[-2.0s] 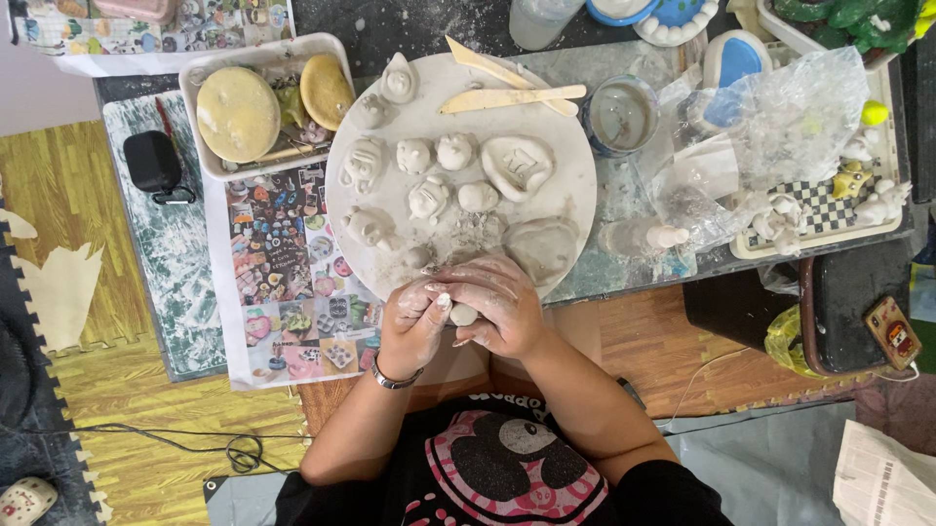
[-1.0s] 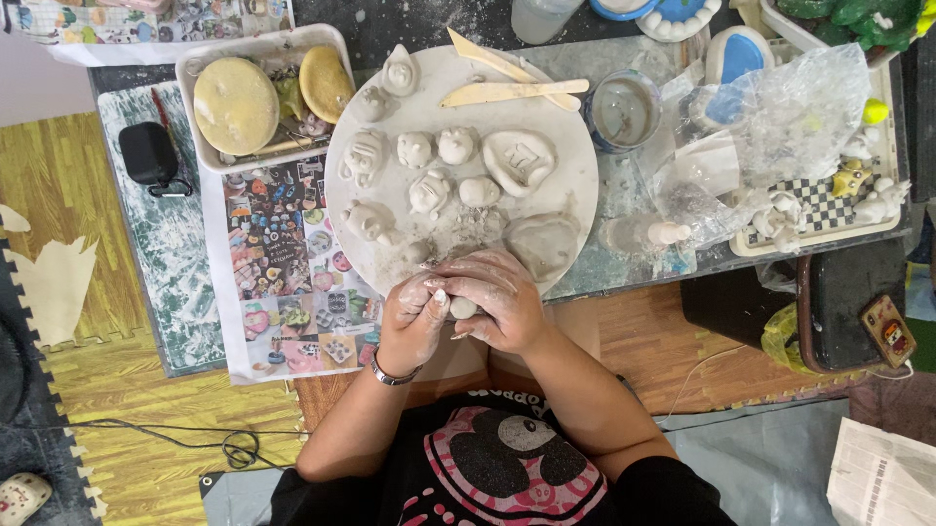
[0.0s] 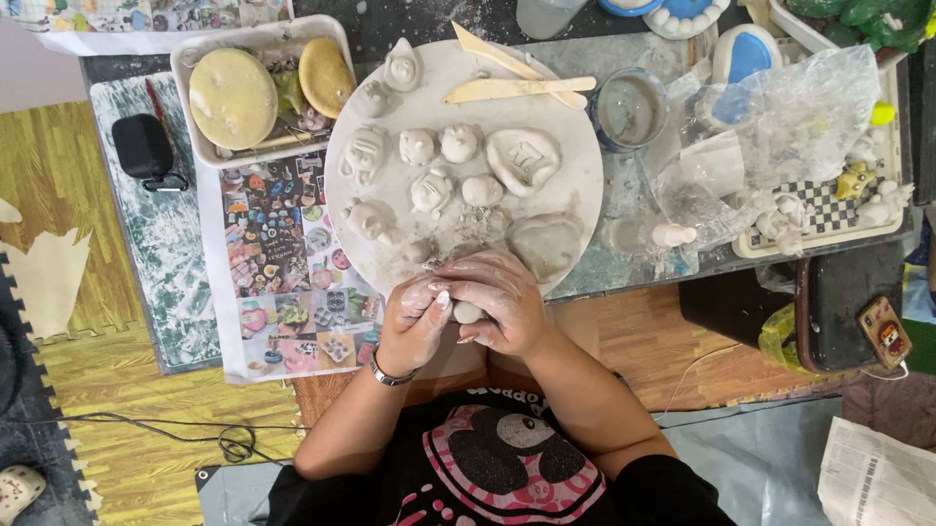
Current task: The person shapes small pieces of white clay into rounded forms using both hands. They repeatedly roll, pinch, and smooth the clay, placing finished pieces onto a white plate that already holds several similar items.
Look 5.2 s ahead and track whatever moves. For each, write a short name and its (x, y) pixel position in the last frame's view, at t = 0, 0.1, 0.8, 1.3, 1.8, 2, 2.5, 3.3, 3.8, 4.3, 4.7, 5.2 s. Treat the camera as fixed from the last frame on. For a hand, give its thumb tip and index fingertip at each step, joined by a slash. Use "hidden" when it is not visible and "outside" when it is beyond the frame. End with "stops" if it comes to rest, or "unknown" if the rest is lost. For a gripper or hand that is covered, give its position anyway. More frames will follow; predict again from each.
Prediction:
left hand: (447, 296)/(463, 294) (447, 316)/(462, 297) (451, 305)/(463, 296) (459, 317)/(465, 298) (447, 300)/(455, 296) (449, 297)/(455, 300) (456, 312)/(464, 293) (448, 327)/(469, 298) (440, 304)/(458, 294) (435, 300)/(456, 292) (452, 300)/(456, 288) (465, 290)/(472, 291)
right hand: (456, 340)/(447, 287) (459, 339)/(440, 283) (457, 339)/(442, 283) (462, 340)/(445, 283) (446, 343)/(443, 287) (448, 342)/(448, 289) (460, 312)/(450, 278) (451, 330)/(441, 296) (443, 331)/(441, 296) (439, 325)/(435, 291) (437, 322)/(435, 279) (458, 318)/(471, 281)

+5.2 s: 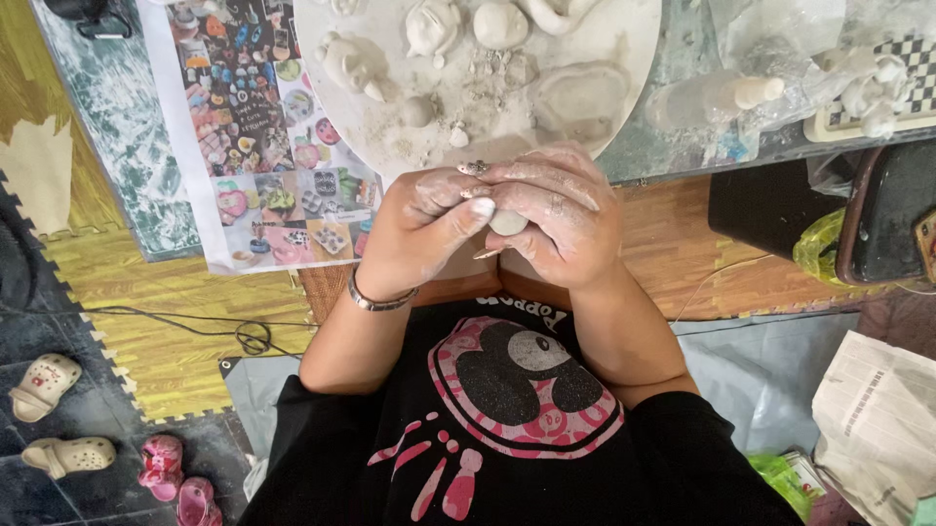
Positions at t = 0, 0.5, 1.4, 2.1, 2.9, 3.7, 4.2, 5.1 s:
small rounded piece of white clay: (507, 221) (519, 211) hidden (527, 229) (528, 233) (478, 248) hidden hidden
left hand: (487, 205)/(494, 206) (504, 189)/(511, 183) (519, 232)/(520, 215) (506, 224)/(528, 223) (509, 225)/(522, 228) (383, 187)/(447, 122) (311, 224)/(336, 196) (388, 143)/(377, 110)
right hand: (479, 239)/(496, 194) (493, 220)/(504, 177) (492, 232)/(505, 193) (500, 264)/(517, 190) (492, 261)/(523, 194) (459, 301)/(465, 202) (478, 193)/(471, 129) (392, 121)/(390, 44)

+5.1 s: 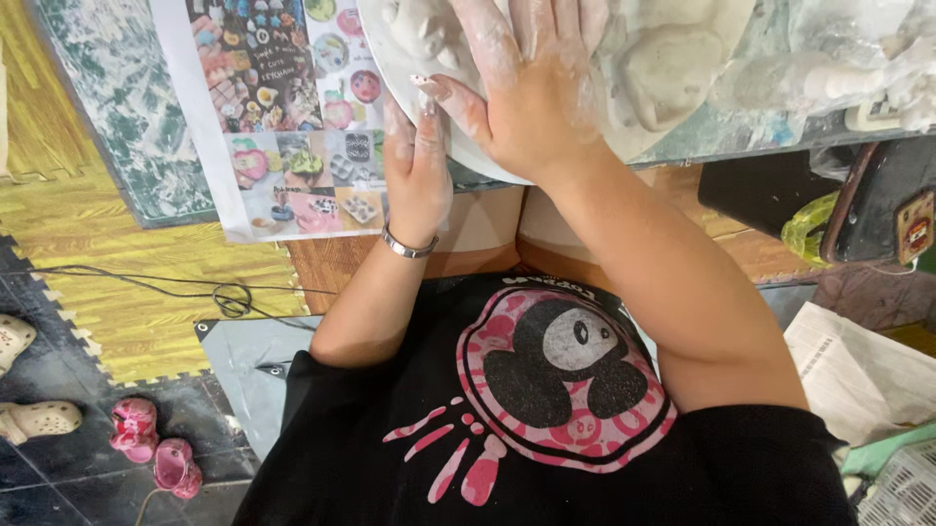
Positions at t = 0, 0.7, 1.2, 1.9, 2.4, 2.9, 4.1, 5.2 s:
small rounded piece of white clay: hidden hidden hidden (547, 131) (547, 131) (552, 131) hidden (606, 174)
left hand: (429, 106)/(417, 64) (428, 126)/(416, 90) (430, 127)/(411, 88) (411, 118)/(391, 77) (423, 125)/(421, 89) (421, 119)/(416, 83) (605, 131)/(614, 114) (599, 160)/(601, 165)
right hand: (451, 83)/outside (437, 98)/outside (451, 115)/(465, 21) (608, 87)/(610, 50) (532, 154)/(586, 99) (552, 151)/(575, 116) (624, 186)/(691, 87) (577, 176)/(624, 140)

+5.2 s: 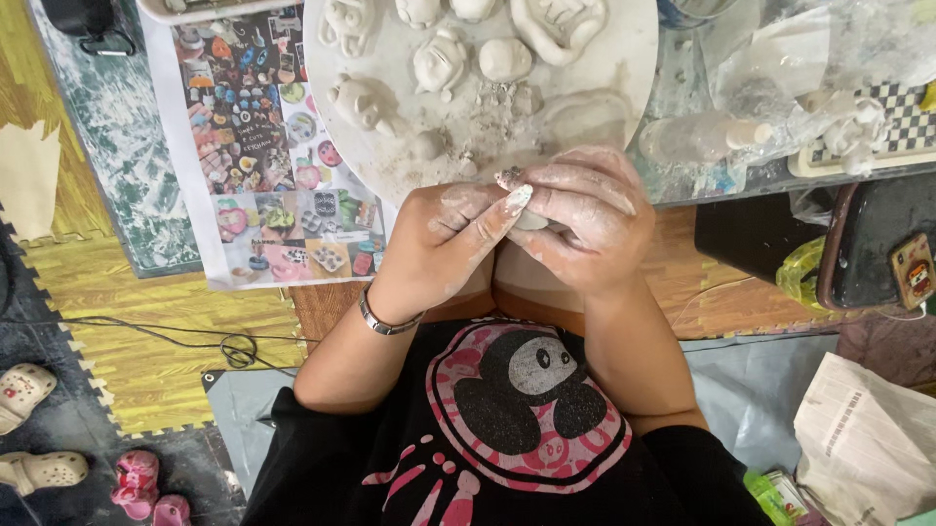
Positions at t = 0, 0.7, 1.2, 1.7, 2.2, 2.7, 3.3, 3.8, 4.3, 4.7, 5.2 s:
small rounded piece of white clay: (529, 219) (527, 221) (512, 224) (521, 228) (524, 234) (529, 241) (512, 263) (495, 284) (499, 253) (492, 249) (475, 243)
left hand: (513, 207)/(523, 212) (492, 211)/(509, 222) (497, 210)/(501, 213) (500, 221)/(511, 218) (505, 229)/(516, 222) (512, 233)/(519, 230) (521, 233)/(530, 230) (458, 232)/(546, 182) (411, 188)/(544, 192) (442, 216)/(569, 226) (559, 456)/(597, 394)
right hand: (503, 222)/(530, 190) (485, 225)/(514, 191) (489, 266)/(498, 178) (487, 246)/(509, 199) (482, 264)/(520, 203) (488, 252)/(508, 213) (495, 255)/(511, 200) (478, 299)/(510, 255) (525, 253)/(531, 140) (513, 229)/(492, 143) (539, 263)/(459, 238)

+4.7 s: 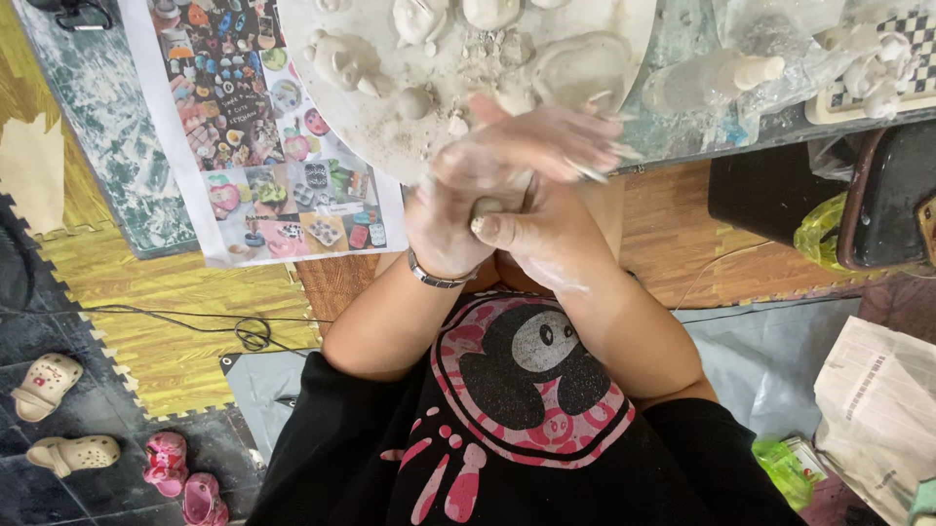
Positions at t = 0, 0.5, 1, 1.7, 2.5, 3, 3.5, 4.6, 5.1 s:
small rounded piece of white clay: (487, 212) (471, 206) (455, 200) (446, 194) (457, 171) (460, 171) (447, 167) hidden (469, 216)
clear spray bottle with white nozzle: (708, 82) (708, 82) (708, 82) (770, 110) (522, 213) (505, 211) (538, 192) (685, 82) (685, 82)
left hand: (427, 173)/(564, 179) (557, 420)/(596, 355) (357, 125)/(436, 160) (330, 121)/(435, 110) (357, 81)/(449, 24) (363, 83)/(459, 11) (341, 82)/(434, 5) (360, 128)/(421, 77) (368, 160)/(444, 84)
right hand: (507, 188)/(486, 102) (539, 227)/(455, 205) (557, 211)/(603, 100) (690, 127)/(848, 76) (495, 229)/(512, 156) (485, 230)/(495, 168) (518, 202)/(557, 132) (447, 257)/(436, 184) (463, 246)/(456, 167)

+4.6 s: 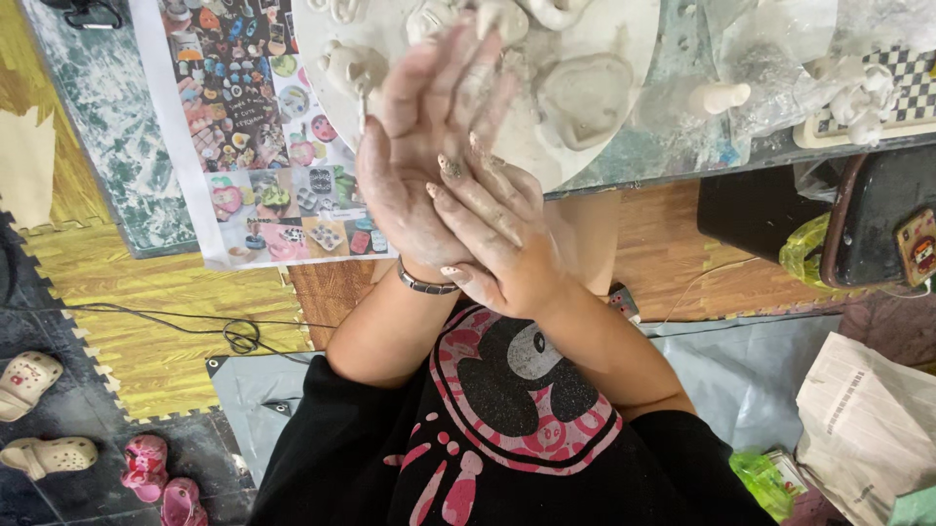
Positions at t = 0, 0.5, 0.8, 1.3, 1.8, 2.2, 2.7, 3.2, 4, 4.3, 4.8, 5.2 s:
small rounded piece of white clay: hidden (476, 222) (501, 213) (572, 193) (550, 193) (544, 187) (549, 205) (531, 182) (539, 211) (539, 206) (524, 197) (532, 201)
left hand: (372, 132)/(435, 84) (380, 164)/(458, 92) (413, 184)/(481, 98) (549, 224)/(553, 142) (553, 228)/(557, 157) (556, 224)/(543, 152) (538, 199)/(553, 169) (513, 188)/(513, 172) (523, 200)/(526, 203) (524, 194)/(526, 194) (496, 179)/(507, 187) (508, 194)/(522, 199)
right hand: (452, 262)/(443, 189) (468, 252)/(464, 174) (520, 227)/(492, 190) (616, 180)/(594, 174) (579, 185)/(585, 146) (581, 184)/(542, 170) (586, 165)/(533, 185) (498, 215)/(535, 136) (524, 223)/(539, 181) (519, 237)/(533, 164) (506, 218)/(525, 168) (508, 222)/(531, 169)

